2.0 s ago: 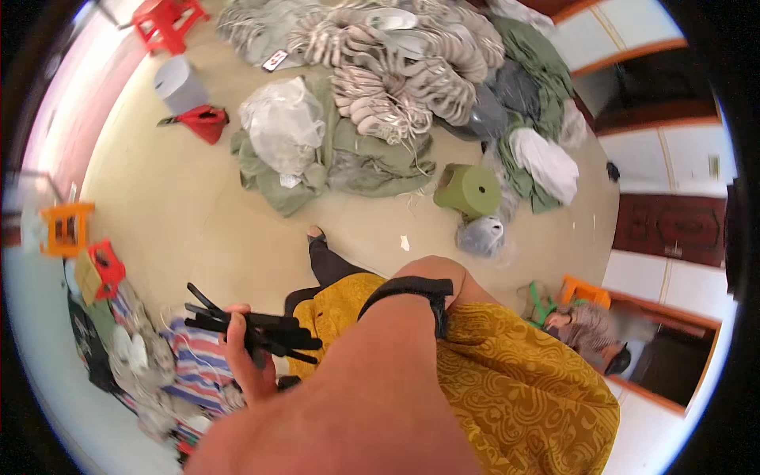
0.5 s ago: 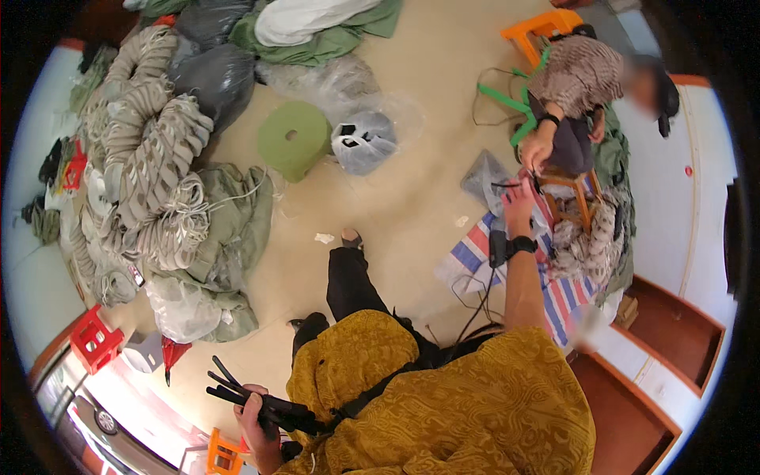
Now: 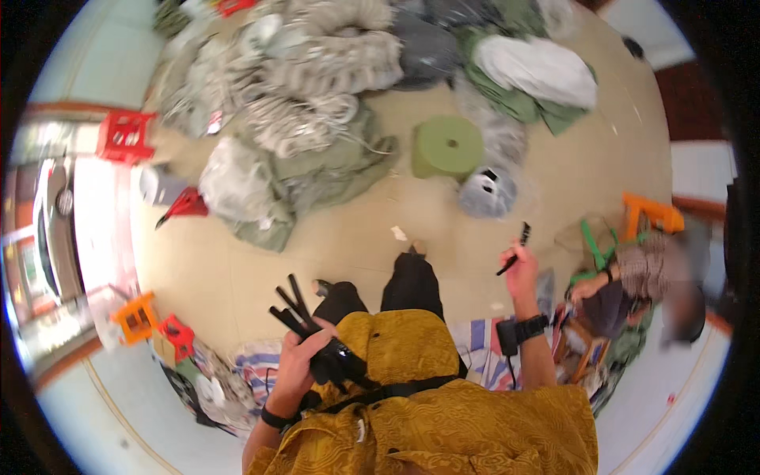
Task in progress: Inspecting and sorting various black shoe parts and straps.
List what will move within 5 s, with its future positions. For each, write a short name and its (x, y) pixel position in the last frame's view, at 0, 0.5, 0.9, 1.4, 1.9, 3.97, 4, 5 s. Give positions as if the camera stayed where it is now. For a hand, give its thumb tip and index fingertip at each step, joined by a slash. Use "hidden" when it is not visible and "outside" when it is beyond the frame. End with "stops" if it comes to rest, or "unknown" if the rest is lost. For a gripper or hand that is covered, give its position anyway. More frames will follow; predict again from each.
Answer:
bundle of black straps: (318, 342) (190, 384) (145, 356) (109, 330) (88, 301) (60, 224) (60, 224) (55, 202)
black strap with metal buckle: (515, 252) (184, 364) (142, 344) (109, 323) (89, 297) (59, 218) (59, 219) (55, 195)
left hand: (325, 334)/(330, 336) (189, 379)/(191, 375) (141, 351)/(143, 346) (106, 325)/(109, 322) (87, 298)/(90, 296) (58, 219)/(61, 217) (58, 220)/(60, 218) (54, 199)/(56, 197)
right hand: (515, 246)/(511, 246) (189, 377)/(192, 375) (146, 351)/(151, 351) (108, 325)/(112, 322) (88, 301)/(91, 299) (62, 215)/(63, 215) (62, 215)/(63, 214) (54, 191)/(55, 189)

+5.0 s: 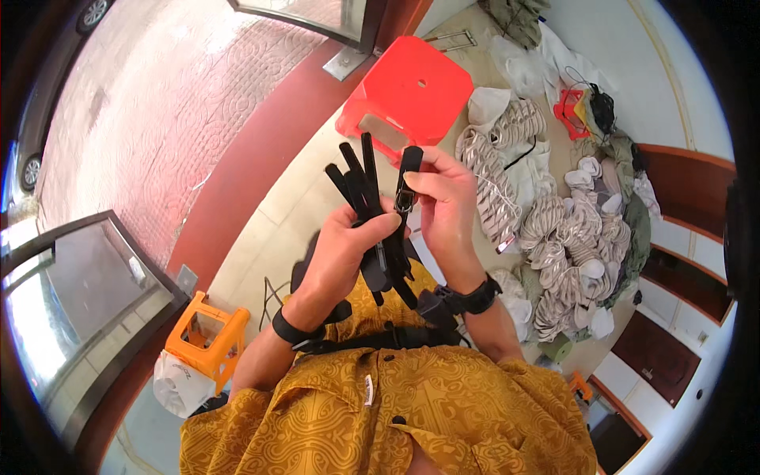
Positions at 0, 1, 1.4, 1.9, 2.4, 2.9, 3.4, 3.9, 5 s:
bundle of black straps: (373, 223) (150, 109) (151, 102) (150, 105) (148, 109) (148, 111) (152, 105) (155, 94) (160, 93)
black strap with metal buckle: (405, 199) (162, 85) (162, 78) (173, 70) (168, 74) (172, 74) (177, 74) (187, 54) (192, 67)
left hand: (395, 218)/(398, 215) (153, 94)/(163, 93) (154, 85)/(163, 87) (148, 92)/(160, 83) (138, 103)/(152, 94) (138, 104)/(150, 96) (146, 91)/(158, 88) (147, 85)/(160, 79) (156, 80)/(169, 75)
right hand: (413, 175)/(406, 161) (168, 67)/(167, 68) (165, 65)/(164, 70) (162, 67)/(162, 74) (156, 96)/(161, 92) (159, 96)/(164, 89) (165, 86)/(172, 84) (182, 49)/(179, 61) (181, 60)/(184, 61)

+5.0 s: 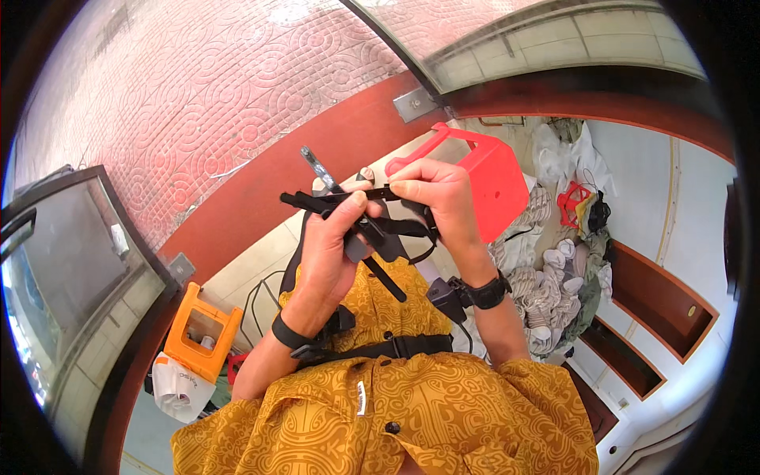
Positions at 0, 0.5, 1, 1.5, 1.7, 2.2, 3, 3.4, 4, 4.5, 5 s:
bundle of black straps: (354, 214) (357, 210) (392, 235) (464, 273) (479, 288) (513, 320) (542, 305) (536, 325) (549, 332) (558, 332) (539, 345)
black strap with metal buckle: (431, 232) (439, 237) (452, 237) (492, 252) (504, 275) (530, 312) (545, 310) (537, 333) (546, 337) (552, 336) (534, 347)
left hand: (355, 192)/(364, 183) (369, 206)/(374, 197) (417, 225)/(418, 229) (481, 273)/(478, 269) (493, 288)/(490, 285) (522, 318)/(521, 316) (547, 308)/(542, 306) (536, 332)/(533, 329) (548, 335)/(545, 334) (555, 335)/(552, 335) (537, 346)/(535, 346)
right hand: (400, 185)/(397, 183) (398, 198)/(399, 198) (432, 194)/(429, 194) (510, 222)/(508, 219) (522, 259)/(517, 255) (525, 315)/(530, 308) (548, 313)/(545, 311) (541, 335)/(539, 335) (546, 339)/(542, 342) (542, 344)/(539, 343) (468, 368)/(466, 367)

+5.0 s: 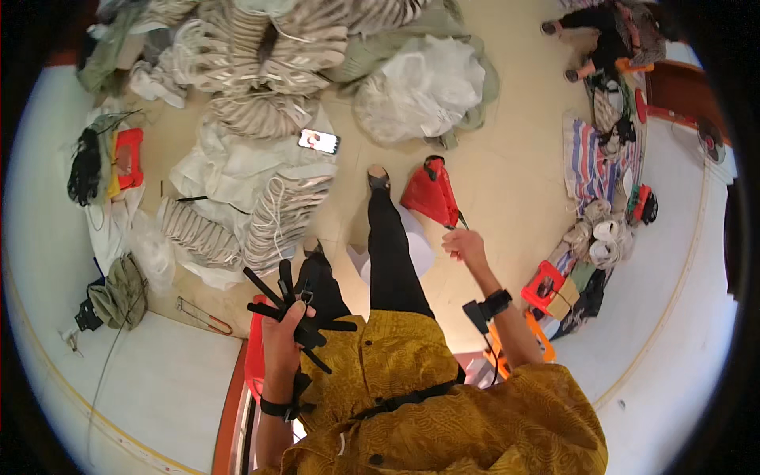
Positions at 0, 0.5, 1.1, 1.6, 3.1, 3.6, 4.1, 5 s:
bundle of black straps: (294, 315) (318, 244) (315, 207) (314, 191) (381, 223) (375, 221) (372, 221) (367, 222)
black strap with metal buckle: (305, 297) (333, 229) (328, 198) (325, 188) (390, 219) (386, 222) stops
red bag with black handles: (431, 192) (431, 192) (431, 192) (431, 192) (421, 185) (426, 184) (412, 181) (421, 180)
left hand: (298, 307)/(303, 303) (326, 234)/(326, 230) (323, 201)/(323, 199) (318, 188)/(324, 189) (387, 219)/(385, 216) (381, 220)/(377, 219) (380, 221)/(375, 219) (377, 222)/(371, 223)
right hand: (443, 246)/(444, 245) (463, 221)/(463, 220) (420, 180)/(421, 173) (456, 198)/(460, 192) (400, 200)/(398, 196) (425, 175)/(426, 171) (433, 179)/(433, 179) (439, 172)/(437, 169)

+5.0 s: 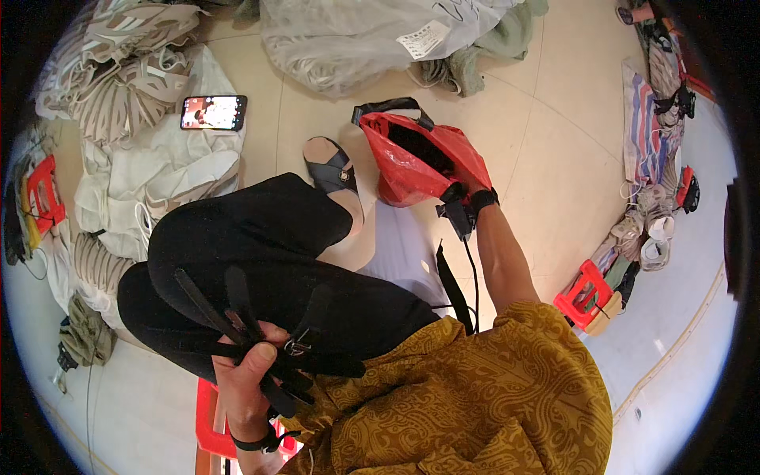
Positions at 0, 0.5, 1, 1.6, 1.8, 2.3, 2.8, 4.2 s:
bundle of black straps: (249, 342) (250, 340) (242, 346) (224, 382) (238, 374) (262, 353) (275, 355) (318, 383)
black strap with metal buckle: (298, 344) (297, 345) (295, 349) (257, 378) (272, 354) (298, 334) (301, 339) (338, 386)
red bag with black handles: (420, 158) (414, 152) (391, 154) (398, 149) (420, 141) (366, 186) (275, 352) (275, 352)
left hand: (269, 347)/(268, 331) (268, 348)/(269, 334) (264, 351)/(268, 337) (232, 372)/(228, 359) (251, 354)/(247, 340) (264, 343)/(282, 329) (283, 351)/(294, 341) (290, 381)/(339, 370)
right hand: (455, 141)/(452, 134) (428, 134)/(424, 129) (420, 125)/(415, 120) (424, 127)/(422, 126) (459, 131)/(456, 127) (426, 163)/(420, 159) (301, 348)/(304, 338) (306, 370)/(296, 351)

